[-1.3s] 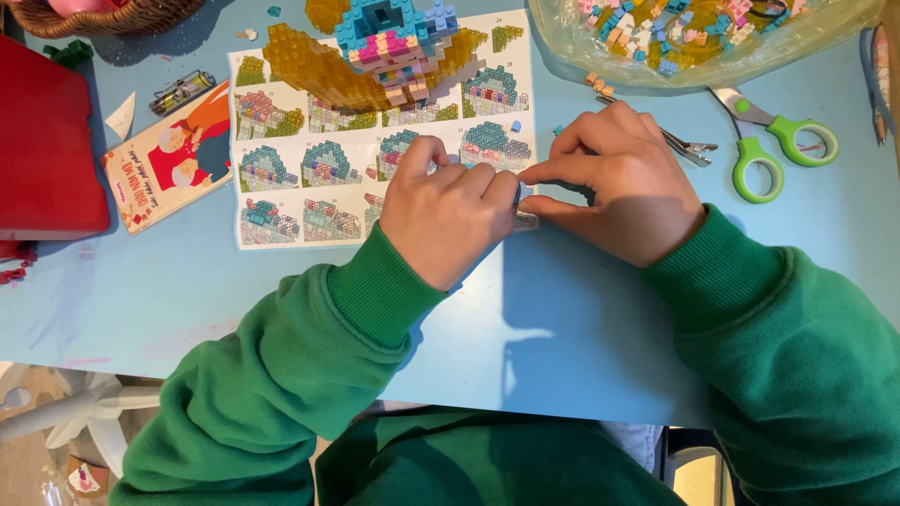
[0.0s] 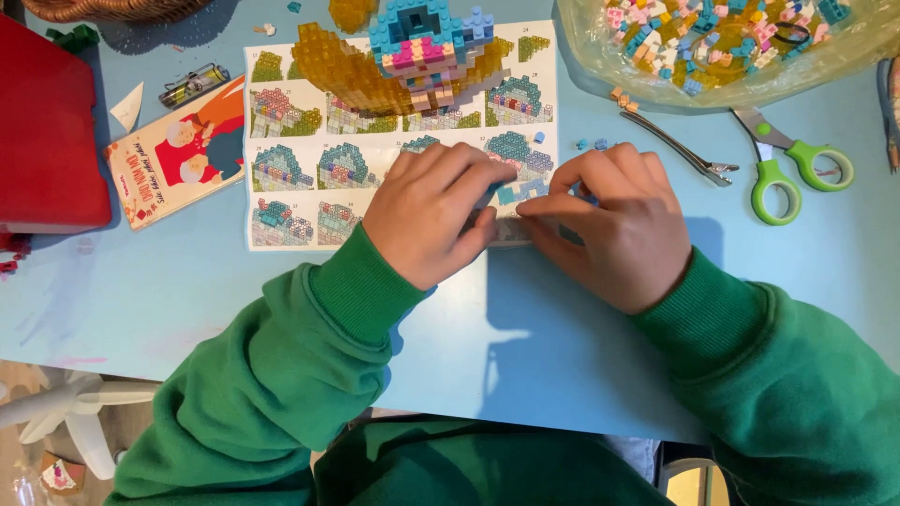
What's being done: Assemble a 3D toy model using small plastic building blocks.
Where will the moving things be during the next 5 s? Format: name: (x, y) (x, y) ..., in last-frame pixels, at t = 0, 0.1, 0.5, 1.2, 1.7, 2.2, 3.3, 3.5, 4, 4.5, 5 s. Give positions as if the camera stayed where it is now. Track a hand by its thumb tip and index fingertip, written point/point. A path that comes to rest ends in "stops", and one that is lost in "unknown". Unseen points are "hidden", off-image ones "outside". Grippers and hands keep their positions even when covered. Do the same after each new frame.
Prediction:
left hand: (480, 209)/(509, 176) (485, 203)/(503, 188) (502, 217)/(490, 198) (516, 218)/(495, 204) (525, 219)/(499, 206) (526, 215)/(500, 206) (524, 219)/(499, 207) (525, 220)/(500, 207) (503, 205)/(503, 187) (485, 222)/(477, 177) (472, 214)/(472, 186)
right hand: (526, 214)/(525, 208) (525, 214)/(521, 212) (533, 209)/(531, 190) (536, 188)/(541, 176) (533, 184)/(538, 176) (540, 180)/(538, 174) (554, 163)/(546, 205) (525, 189)/(548, 213) (556, 210)/(546, 162) (567, 210)/(565, 193) (549, 233)/(535, 200)

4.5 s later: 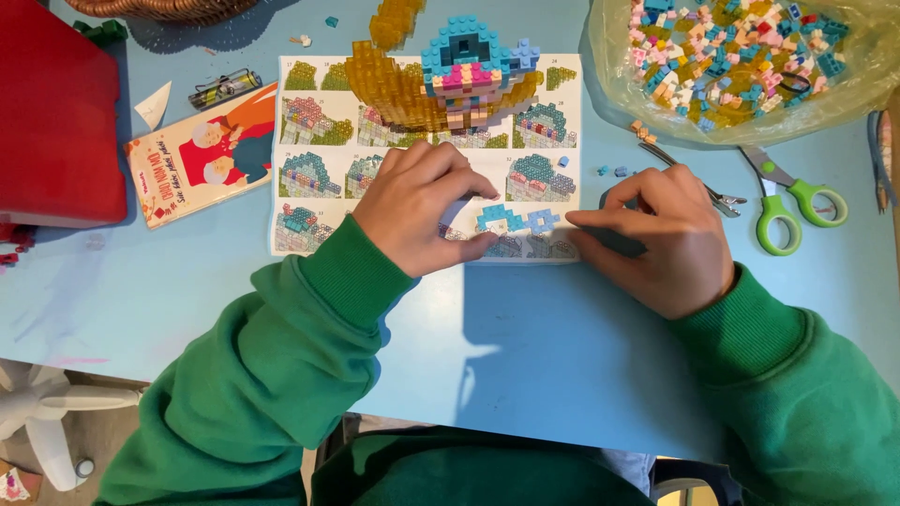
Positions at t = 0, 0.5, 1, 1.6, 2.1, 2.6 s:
small blue building block assembly: (515, 219) (519, 219) (512, 221) (516, 233) (523, 230) (549, 244)
left hand: (494, 240)/(488, 197) (481, 231)/(483, 204) (480, 234)/(480, 205) (481, 242)/(487, 214) (378, 132)/(289, 60) (412, 121)/(372, 37)
right hand: (573, 232)/(572, 216) (556, 254)/(545, 222) (550, 254)/(539, 228) (546, 257)/(550, 209) (551, 248)/(553, 219) (575, 264)/(592, 235)

